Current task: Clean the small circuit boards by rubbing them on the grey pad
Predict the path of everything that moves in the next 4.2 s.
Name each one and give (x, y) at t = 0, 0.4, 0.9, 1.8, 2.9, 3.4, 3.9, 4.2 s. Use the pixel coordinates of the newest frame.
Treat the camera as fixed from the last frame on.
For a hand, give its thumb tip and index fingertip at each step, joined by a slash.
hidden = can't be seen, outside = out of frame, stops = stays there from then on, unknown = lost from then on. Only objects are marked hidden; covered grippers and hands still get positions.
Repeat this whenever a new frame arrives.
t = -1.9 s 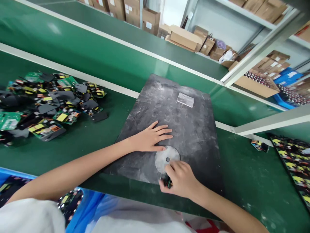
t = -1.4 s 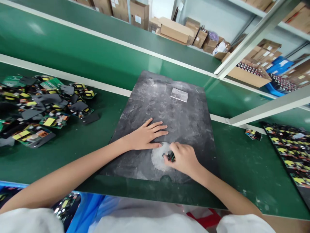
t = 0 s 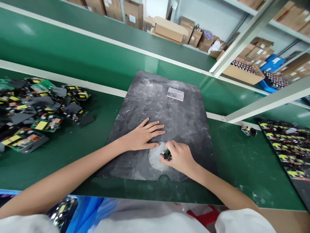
small green circuit board with black components: (167, 155) (165, 163) stops
right hand: (160, 156)/(167, 155) (158, 162)/(165, 159) stops

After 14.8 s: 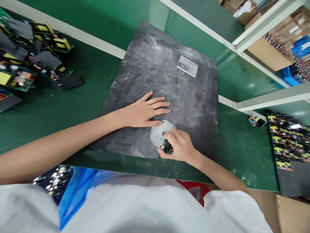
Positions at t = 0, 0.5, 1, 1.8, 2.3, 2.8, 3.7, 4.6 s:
small green circuit board with black components: (168, 147) (169, 144) (169, 143) (166, 150) (166, 150) (170, 138) (169, 141) (167, 145)
right hand: (159, 147)/(165, 141) (162, 142)/(169, 139) (163, 141)/(169, 138) (159, 149)/(165, 145) (159, 149)/(167, 145) (163, 141)/(169, 140) stops

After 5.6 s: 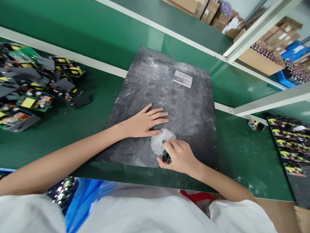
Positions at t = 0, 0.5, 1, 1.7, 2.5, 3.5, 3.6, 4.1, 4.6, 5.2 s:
small green circuit board with black components: (166, 157) (166, 158) (167, 158) (166, 158) (167, 157) (166, 158) (167, 157) (168, 158) (168, 158) (170, 148)

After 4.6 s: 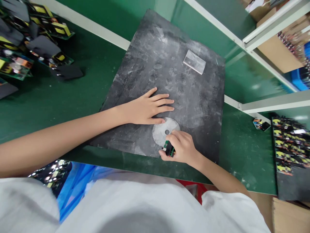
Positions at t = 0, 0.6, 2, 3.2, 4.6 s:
small green circuit board with black components: (169, 149) (173, 139) (182, 143) (169, 146) (171, 144)
right hand: (161, 148)/(167, 143) (164, 140)/(171, 139) (180, 136)/(178, 140) (166, 143)/(171, 140) (166, 141)/(172, 139)

